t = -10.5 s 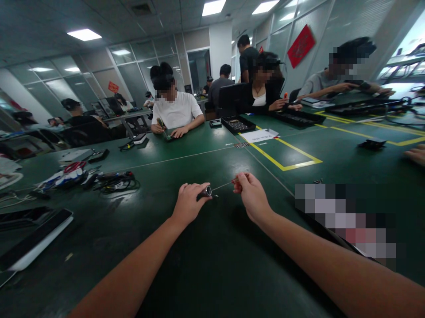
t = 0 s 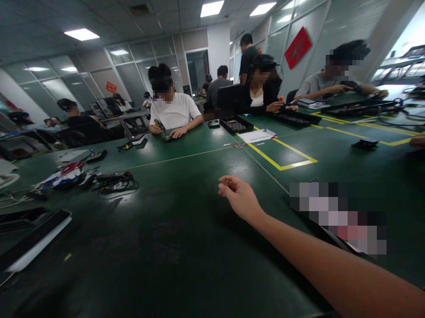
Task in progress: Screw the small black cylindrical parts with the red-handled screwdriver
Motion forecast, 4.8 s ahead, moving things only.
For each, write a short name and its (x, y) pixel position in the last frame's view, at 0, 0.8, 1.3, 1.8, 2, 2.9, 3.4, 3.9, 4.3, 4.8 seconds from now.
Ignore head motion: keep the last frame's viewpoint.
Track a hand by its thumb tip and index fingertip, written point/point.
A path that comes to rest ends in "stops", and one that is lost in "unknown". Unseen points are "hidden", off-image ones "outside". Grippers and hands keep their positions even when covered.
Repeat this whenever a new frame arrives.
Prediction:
red-handled screwdriver: hidden hidden hidden hidden (237, 179) (230, 185) (231, 185) (226, 187) (225, 189) (223, 191)
small black cylindrical part: hidden hidden (136, 212) (199, 193) (203, 194) (209, 197) (209, 197) (208, 196) (209, 198) (206, 195)
right hand: (220, 186)/(218, 182) (220, 185)/(218, 181) (222, 183)/(220, 179) (230, 171)/(228, 174) (243, 168)/(238, 174) (233, 177)/(232, 182) (235, 177)/(234, 181) (228, 182)/(226, 185) (226, 183)/(224, 190) (227, 183)/(222, 188)

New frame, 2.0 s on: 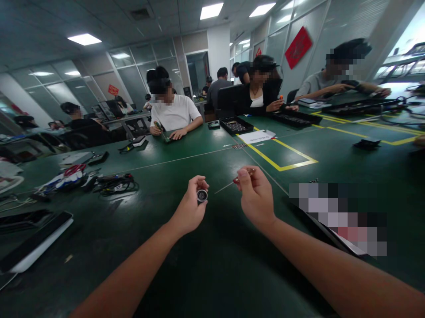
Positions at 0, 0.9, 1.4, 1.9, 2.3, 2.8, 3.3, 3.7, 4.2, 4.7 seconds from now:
red-handled screwdriver: (234, 181) (228, 187) (229, 187) (224, 189) (223, 191) (221, 192) (221, 191) (225, 184) (224, 185) (222, 189)
left hand: (205, 202)/(205, 180) (215, 205)/(216, 192) (216, 206)/(215, 195) (216, 205)/(213, 191) (216, 205)/(215, 192) (211, 201)/(211, 189) stops
right hand: (240, 170)/(236, 176) (231, 179)/(230, 183) (233, 179)/(231, 182) (226, 184)/(224, 187) (224, 184)/(222, 192) (225, 184)/(220, 190) (224, 184)/(221, 189) (230, 175)/(228, 180) (229, 177)/(226, 181) (224, 181)/(221, 189)

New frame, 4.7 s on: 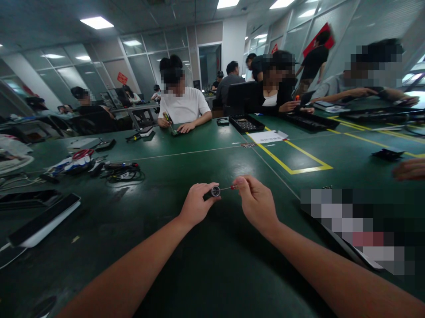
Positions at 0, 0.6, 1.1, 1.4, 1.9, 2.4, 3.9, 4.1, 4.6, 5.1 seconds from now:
right hand: (238, 178)/(232, 186) (238, 183)/(234, 181) (245, 172)/(241, 178) (238, 179)/(234, 182) (235, 182)/(233, 182) (235, 181)/(232, 183) (238, 179)/(232, 185) (238, 181)/(232, 182) (238, 177)/(234, 180) (243, 172)/(238, 178)

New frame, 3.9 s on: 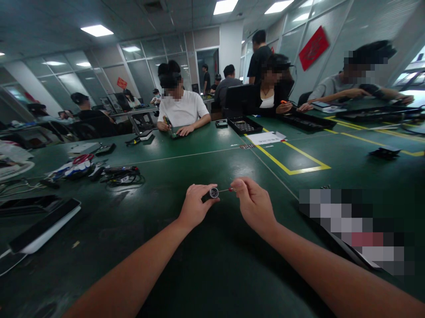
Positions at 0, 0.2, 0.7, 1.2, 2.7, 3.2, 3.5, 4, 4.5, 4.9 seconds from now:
red-handled screwdriver: (231, 189) (230, 188) (231, 185) (236, 183) (230, 191) (237, 183) (231, 186) stops
right hand: (236, 181)/(231, 187) (237, 183)/(231, 184) (236, 179)/(232, 182) (241, 174)/(237, 180) (234, 185)/(230, 181) (243, 173)/(239, 179) (235, 181)/(231, 184) (232, 184)/(229, 186) stops

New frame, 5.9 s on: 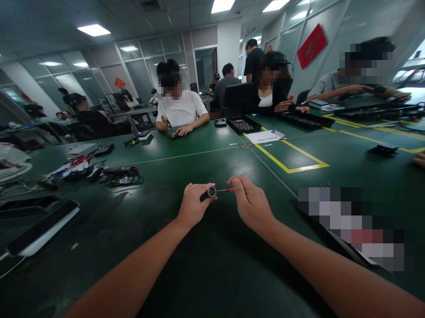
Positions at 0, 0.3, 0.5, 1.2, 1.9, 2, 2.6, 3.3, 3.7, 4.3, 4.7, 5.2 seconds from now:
red-handled screwdriver: (230, 190) (228, 185) (238, 181) (229, 186) (231, 187) (230, 188) (230, 186) (232, 182) (232, 183) (231, 183) (229, 189) (228, 188)
right hand: (234, 181)/(228, 185) (234, 181)/(231, 181) (245, 171)/(241, 177) (231, 183)/(228, 184) (233, 180)/(229, 187) (234, 182)/(227, 184) (235, 180)/(233, 179) (237, 175)/(234, 179) (237, 176)/(234, 178) (235, 177)/(231, 179) (234, 180)/(226, 183) (234, 183)/(230, 180)

